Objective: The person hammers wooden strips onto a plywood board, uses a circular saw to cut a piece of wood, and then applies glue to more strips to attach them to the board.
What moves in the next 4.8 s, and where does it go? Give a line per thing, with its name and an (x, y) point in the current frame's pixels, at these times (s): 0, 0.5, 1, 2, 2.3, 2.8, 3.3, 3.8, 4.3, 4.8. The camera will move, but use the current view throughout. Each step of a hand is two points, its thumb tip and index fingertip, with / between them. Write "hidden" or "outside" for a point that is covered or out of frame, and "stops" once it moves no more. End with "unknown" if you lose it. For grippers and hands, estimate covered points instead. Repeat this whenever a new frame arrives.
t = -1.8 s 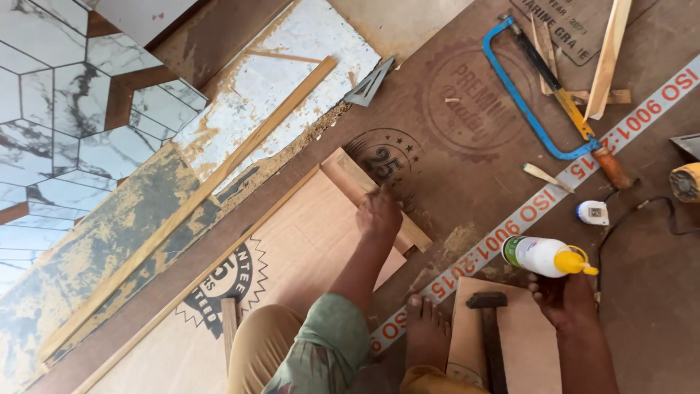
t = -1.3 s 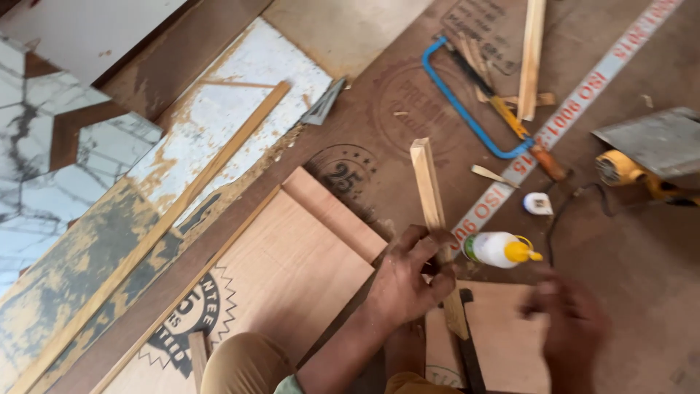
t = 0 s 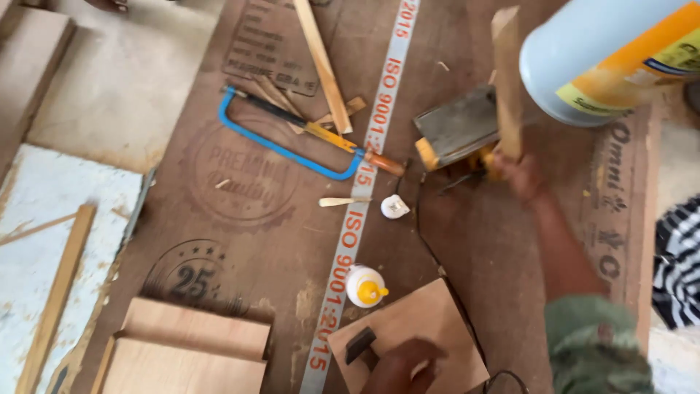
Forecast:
short wooden strip: (507, 90) (663, 198) (604, 200) (582, 194) (582, 195) (584, 197) (589, 200) (590, 200) (601, 207) (596, 205)
yellow circular saw with metal base plate: (459, 134) (506, 220) (523, 215) (516, 210) stops
left hand: (433, 369)/(441, 356) (527, 290)/(521, 255) (537, 273)/(536, 249) (533, 272)/(529, 251) stops
right hand: (496, 157)/(494, 154) (659, 275)/(660, 277) (641, 237)/(634, 205) (614, 229)/(611, 202) (616, 228)/(611, 201) (618, 233)/(614, 206) (625, 242)/(623, 211) (629, 243)/(625, 213) (644, 255)/(641, 226) (635, 246)/(633, 218)

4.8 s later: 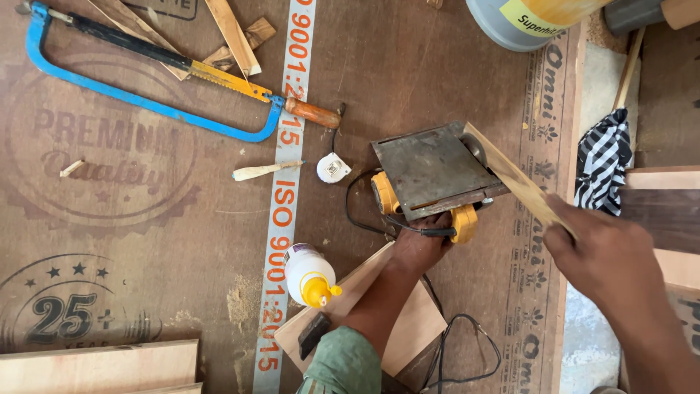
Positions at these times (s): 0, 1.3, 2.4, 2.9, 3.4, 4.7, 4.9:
short wooden strip: (516, 181) (577, 234) outside outside outside outside outside
white glue bottle with yellow cap: (311, 276) (311, 276) (311, 276) (279, 268) (217, 303) outside outside
yellow circular saw with metal base plate: (433, 177) (422, 173) (354, 235) stops
left hand: (451, 241)/(448, 219) (433, 258)/(426, 223) outside outside outside outside outside
right hand: (552, 226)/(551, 194) (601, 308)/(599, 262) (311, 390)/(285, 365) (328, 220)/(289, 235) (256, 262)/(231, 258) (221, 393)/(182, 376) (223, 366)/(190, 352)

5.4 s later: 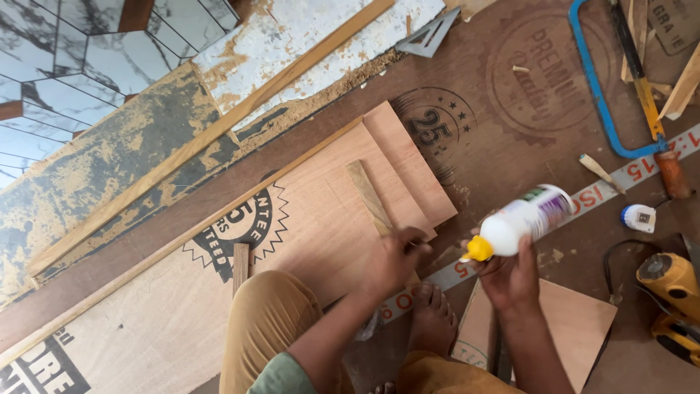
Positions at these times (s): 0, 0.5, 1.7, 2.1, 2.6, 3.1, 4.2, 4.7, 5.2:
short wooden strip: (380, 217) (380, 217) (380, 217) (380, 217) (380, 217) (380, 217) (366, 203) stops
white glue bottle with yellow cap: (522, 223) (531, 189) stops
hammer: (503, 356) (503, 356) (503, 356) (500, 325) (514, 322) (457, 309) (448, 293) (434, 295) (432, 294)
left hand: (425, 247)/(424, 236) (353, 292)/(357, 287) (356, 322)/(356, 315) (357, 320)/(361, 311) (362, 304)/(361, 301) (325, 241)/(333, 235) (396, 246)/(405, 235) (394, 246)/(402, 229) (392, 247)/(396, 238)
right hand: (533, 240)/(497, 217) (571, 185)/(544, 204) (414, 268)/(424, 248) (482, 336)/(521, 312) (509, 337)/(525, 325) (458, 334)/(468, 303) (460, 333)/(467, 305) (453, 328)/(460, 304) (452, 327)/(458, 306)

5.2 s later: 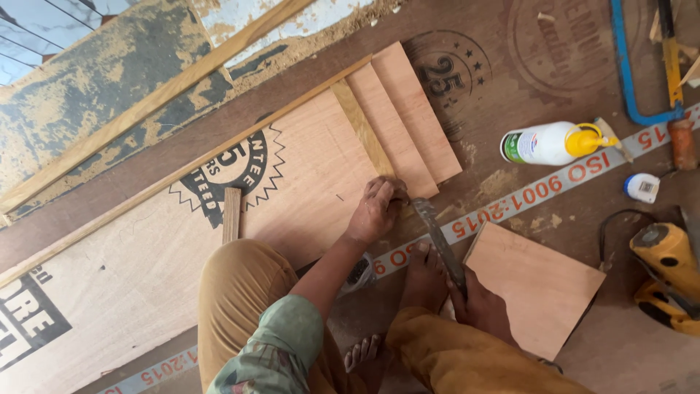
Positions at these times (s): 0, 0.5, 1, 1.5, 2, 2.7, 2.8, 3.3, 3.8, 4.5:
hammer: (440, 241) (433, 238) (452, 232) (449, 228) (430, 199) (413, 184) (414, 187) (415, 185) (427, 183) (422, 187)
left hand: (397, 202)/(402, 192) (406, 218)/(404, 171) (343, 197)/(328, 187) (357, 195)/(354, 192) (377, 155)/(372, 143) (374, 154)/(365, 139) (375, 155)/(365, 137) (385, 168)/(367, 132) (367, 225)/(365, 215) (353, 274)/(353, 268)
right hand: (450, 284)/(458, 264) (448, 287)/(458, 262) (455, 282)/(466, 261) (455, 275)/(465, 255) (441, 247)/(452, 221) (428, 229)/(437, 205) (429, 229)/(440, 208) (424, 231)/(438, 208) (432, 229)/(441, 213) (429, 235)/(437, 218)

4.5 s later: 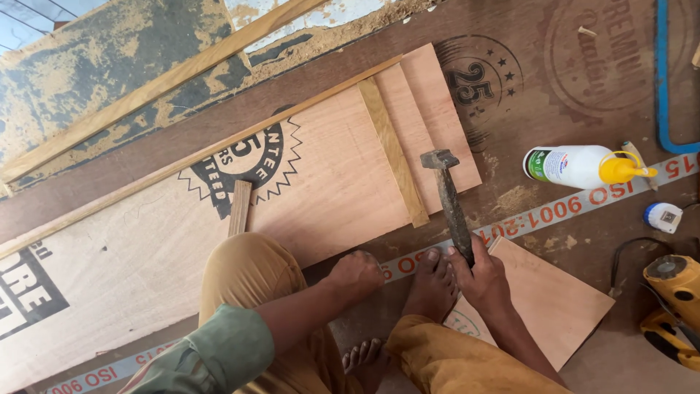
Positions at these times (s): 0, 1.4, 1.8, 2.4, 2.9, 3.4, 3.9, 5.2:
short wooden strip: (394, 152) (394, 152) (394, 152) (400, 163) (397, 164) (396, 161) (401, 168) (403, 166)
hammer: (451, 202) (448, 198) (450, 189) (438, 81) (406, 79) (403, 80) (394, 71) (393, 75)
left hand: (366, 280)/(366, 274) (367, 285)/(371, 282) (363, 277)/(374, 269) (373, 116)/(377, 110) (375, 112)/(373, 105) (362, 120)/(366, 117) (383, 119)/(381, 114) (390, 133)/(379, 104)
right hand: (451, 250)/(460, 233) (454, 254)/(463, 234) (455, 253)/(464, 234) (464, 231)/(479, 200) (450, 216)/(461, 189) (449, 216)/(461, 190) stops

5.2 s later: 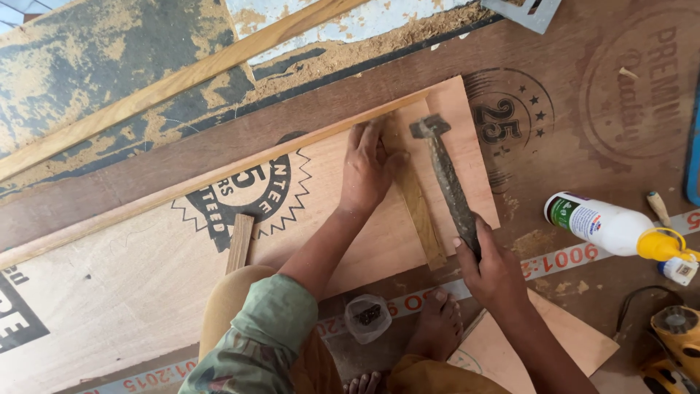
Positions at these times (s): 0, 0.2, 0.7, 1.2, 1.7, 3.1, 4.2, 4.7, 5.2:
short wooden strip: (411, 192) (411, 190) (414, 190) (410, 182) (443, 221) (451, 221) (471, 239) (476, 246) (483, 256)
white glue bottle with yellow cap: (611, 227) (611, 227) (611, 227) (611, 227) (617, 215) outside (569, 375) (616, 314) outside
hammer: (447, 178) (447, 189) (440, 195) (557, 243) (556, 272) stops
left hand: (398, 154)/(387, 121) (404, 157)/(373, 109) (402, 155)/(374, 107) (441, 197)/(425, 169) (449, 233)/(447, 205) (444, 209)/(453, 175) (462, 223)/(482, 200) (470, 228)/(491, 206) (485, 238)/(504, 216)
right hand: (457, 242)/(471, 214) (454, 242)/(472, 212) (450, 240)/(465, 209) (536, 255)/(561, 243) (641, 197)/(598, 182) (592, 373)/(589, 266) (571, 308)/(572, 242) (624, 266)/(625, 216) outside/(693, 179)

